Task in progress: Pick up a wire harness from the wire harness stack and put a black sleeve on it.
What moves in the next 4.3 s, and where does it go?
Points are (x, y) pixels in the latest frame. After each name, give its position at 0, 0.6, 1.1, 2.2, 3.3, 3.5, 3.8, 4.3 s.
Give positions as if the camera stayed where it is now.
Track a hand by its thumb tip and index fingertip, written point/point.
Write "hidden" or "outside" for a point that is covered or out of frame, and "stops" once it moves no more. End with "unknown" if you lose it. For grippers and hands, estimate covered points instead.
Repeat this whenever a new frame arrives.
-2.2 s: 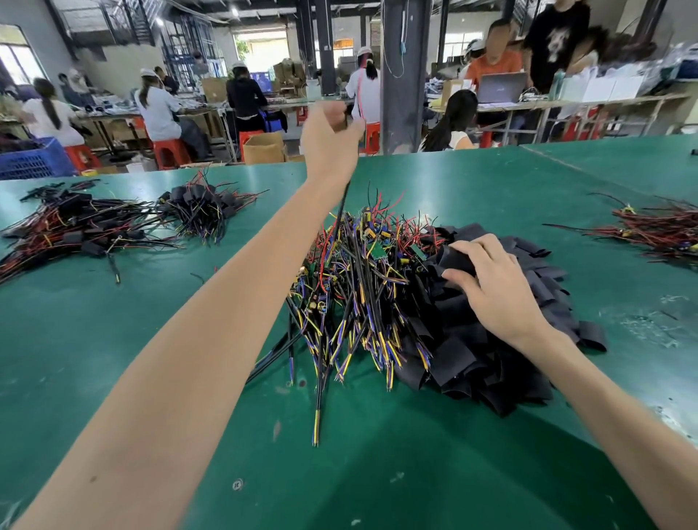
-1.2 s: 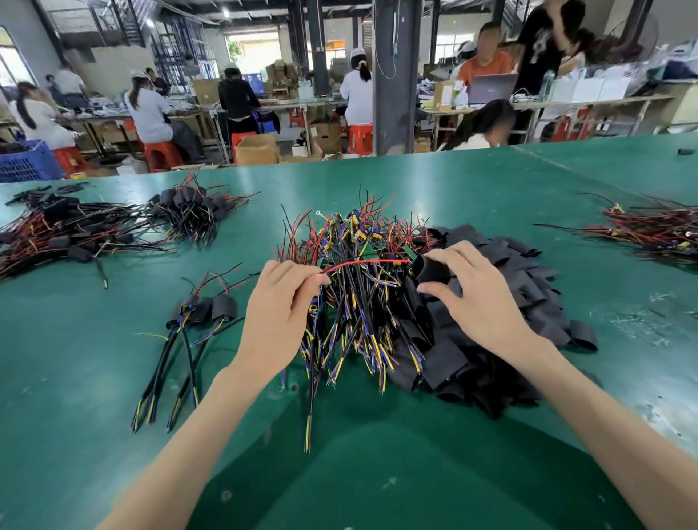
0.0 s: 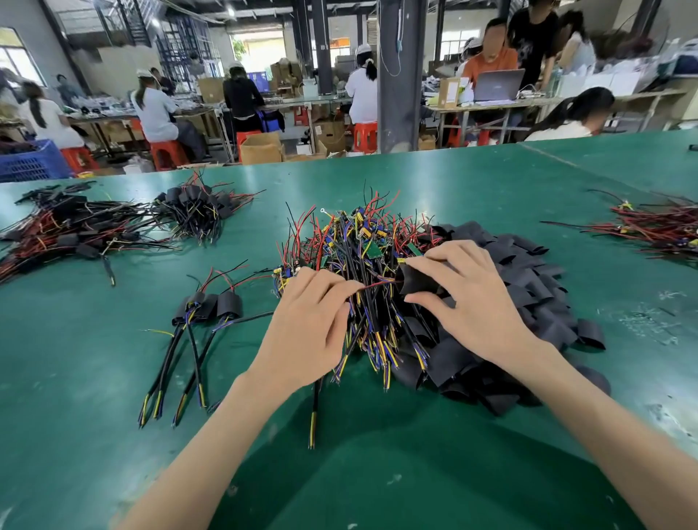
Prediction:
wire harness with small circuit board: (340, 293) (360, 301) (365, 309) (367, 313) stops
black sleeve: (417, 280) (395, 294) (391, 301) (388, 308) (392, 308) stops
left hand: (340, 301)/(353, 285) (364, 306)/(361, 282) (362, 316)/(363, 294) (351, 315)/(366, 276) (364, 313)/(369, 272) (360, 313)/(367, 273) (364, 312)/(365, 271) (364, 311)/(366, 278)
right hand: (409, 293)/(414, 259) (392, 309)/(391, 274) (390, 317)/(385, 284) (385, 327)/(380, 296) (382, 320)/(372, 292) stops

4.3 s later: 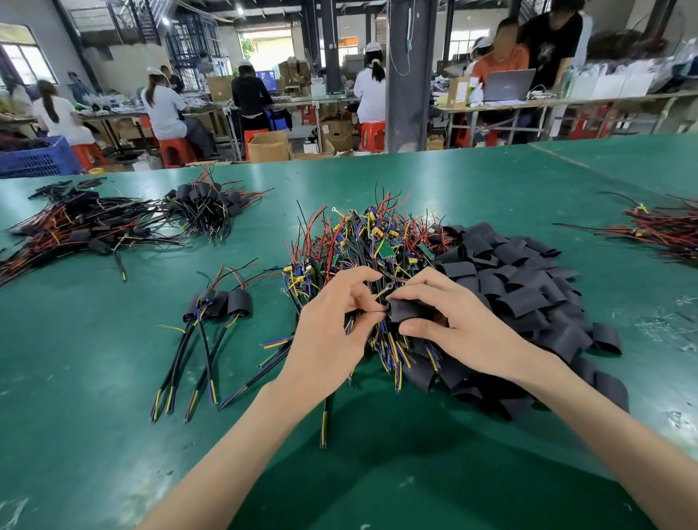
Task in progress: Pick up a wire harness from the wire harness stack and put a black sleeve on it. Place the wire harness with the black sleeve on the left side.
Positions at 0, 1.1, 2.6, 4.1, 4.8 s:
wire harness with small circuit board: (387, 310) (210, 310) stops
black sleeve: (407, 310) hidden (213, 298) stops
wire harness with small circuit board: hidden (297, 272) (303, 267) (310, 267) (335, 285)
black sleeve: hidden hidden (500, 269) (458, 274) (453, 275)
left hand: (379, 312)/(382, 278) (233, 302)/(228, 293) (312, 269)/(305, 268) (324, 266)/(327, 253) (345, 288)/(347, 264)
right hand: (398, 323)/(387, 295) (485, 289)/(510, 273) (493, 238)/(478, 250) (440, 292)/(440, 243) (435, 292)/(431, 245)

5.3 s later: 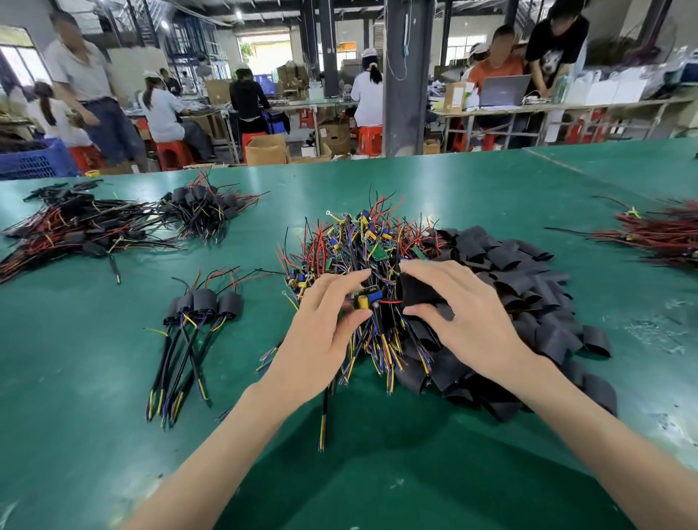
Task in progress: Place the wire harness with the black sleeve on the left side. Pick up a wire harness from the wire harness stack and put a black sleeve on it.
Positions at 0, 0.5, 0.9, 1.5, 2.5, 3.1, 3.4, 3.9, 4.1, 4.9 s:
wire harness with small circuit board: (368, 299) (375, 302) (378, 304) (379, 309) (195, 248) (190, 302) (181, 315) stops
black sleeve: (418, 288) (410, 297) (408, 299) (403, 306) (212, 229) (202, 297) (185, 297) stops
wire harness with small circuit board: hidden hidden hidden hidden hidden (307, 306) (310, 305) (311, 294) (312, 279) (309, 282)
black sleeve: hidden hidden hidden hidden hidden (477, 249) (480, 253) (488, 255) (487, 254) (445, 278)
left hand: (364, 307)/(370, 268) (365, 308)/(368, 288) (365, 310)/(371, 291) (367, 309)/(368, 273) (195, 255)/(196, 231) (194, 299)/(192, 286) (325, 303)/(311, 304) (319, 296)/(312, 284) (325, 284)/(314, 261) (324, 279)/(332, 270)
right hand: (406, 307)/(403, 265) (395, 311)/(399, 277) (393, 316)/(396, 279) (393, 317)/(389, 284) (475, 293)/(476, 265) (468, 250)/(457, 249) (485, 237)/(478, 264) (464, 246)/(480, 265) (470, 262)/(477, 256) (423, 297)/(434, 262)

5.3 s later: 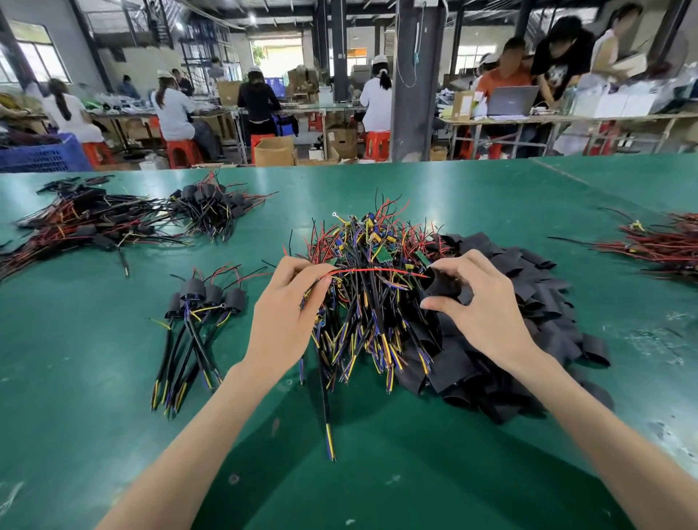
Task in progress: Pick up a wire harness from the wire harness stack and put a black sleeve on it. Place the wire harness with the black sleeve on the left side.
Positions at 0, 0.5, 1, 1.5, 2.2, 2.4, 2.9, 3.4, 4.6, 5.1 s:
wire harness with small circuit board: (313, 280) (320, 282) (327, 285) (373, 300) (374, 315) (375, 310) (369, 310) (225, 255) (202, 301) (202, 301)
black sleeve: (441, 284) (439, 285) (441, 280) (409, 299) (399, 314) (405, 309) (395, 310) (237, 235) (212, 285) (212, 285)
wire harness with small circuit board: hidden hidden hidden hidden hidden hidden hidden (316, 319) (318, 316) (260, 242)
black sleeve: hidden hidden hidden hidden hidden hidden hidden hidden (464, 285) (470, 264)
left hand: (325, 278)/(332, 268) (335, 281)/(342, 269) (330, 292)/(354, 271) (370, 307)/(365, 288) (382, 326)/(385, 285) (370, 312)/(376, 275) (364, 310)/(370, 293) (221, 254)/(218, 244) (332, 315)/(319, 315) (263, 231)/(253, 220)
right hand: (421, 302)/(429, 267) (415, 299)/(431, 266) (422, 295)/(430, 261) (396, 315)/(403, 279) (389, 327)/(389, 296) (391, 322)/(394, 290) (382, 328)/(385, 289) (471, 292)/(454, 283) (454, 305)/(446, 278) (456, 273)/(468, 254)

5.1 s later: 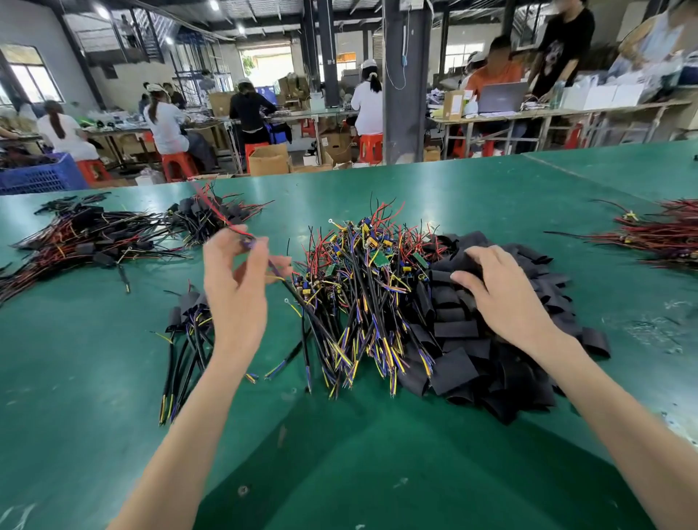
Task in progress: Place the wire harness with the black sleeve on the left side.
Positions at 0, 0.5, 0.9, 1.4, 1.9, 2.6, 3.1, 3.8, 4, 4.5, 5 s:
wire harness with small circuit board: (257, 254) (304, 271) (306, 274) (300, 272) (313, 283) (308, 280) (311, 282) (330, 291) (354, 303) (369, 306) (371, 303)
black sleeve: (467, 263) (435, 272) (430, 277) (431, 280) (433, 275) (434, 280) (434, 271) (420, 292) (410, 305) (409, 301) (402, 306)
left hand: (260, 243)/(250, 232) (313, 275)/(318, 265) (313, 274)/(318, 271) (309, 272)/(312, 269) (326, 282)/(329, 277) (320, 277)/(323, 276) (322, 282)/(325, 278) (345, 294)/(354, 282) (362, 305)/(367, 276) (366, 318)/(362, 281) (361, 309)/(363, 291)
right hand: (453, 273)/(465, 254) (422, 285)/(433, 257) (420, 291)/(426, 264) (420, 291)/(427, 268) (422, 287)/(430, 260) (422, 291)/(428, 264) (421, 285)/(430, 255) (405, 310)/(406, 277) (394, 321)/(391, 284) (394, 316)/(388, 273) (393, 320)/(386, 283)

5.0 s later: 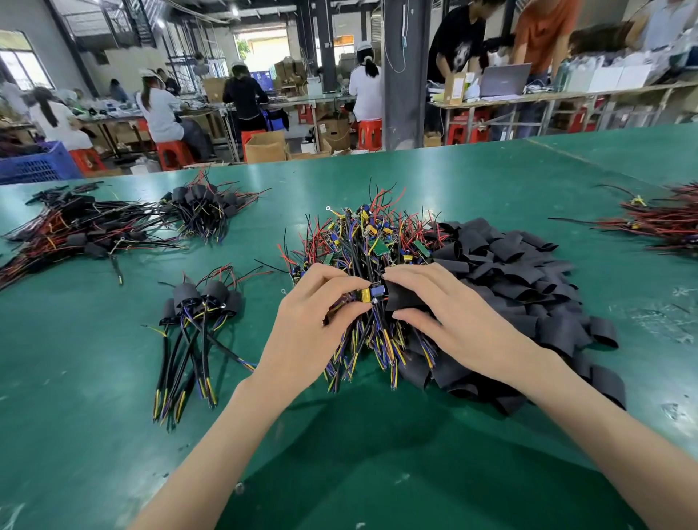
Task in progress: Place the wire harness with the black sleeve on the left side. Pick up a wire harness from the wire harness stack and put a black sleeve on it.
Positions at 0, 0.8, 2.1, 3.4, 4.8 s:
wire harness with small circuit board: (371, 294) (366, 307) (203, 310) stops
black sleeve: (404, 296) (394, 308) (212, 295) stops
wire harness with small circuit board: hidden hidden (352, 216) (319, 78) (313, 278)
black sleeve: hidden hidden (449, 278) (459, 271) (435, 271)
left hand: (360, 299)/(362, 281) (361, 309)/(370, 278) (343, 201)/(340, 212) (302, 60)/(321, 79) (326, 272)/(327, 267)
right hand: (394, 311)/(386, 273) (385, 319)/(383, 288) (446, 290)/(440, 269) (467, 269)/(455, 259) (424, 283)/(423, 252)

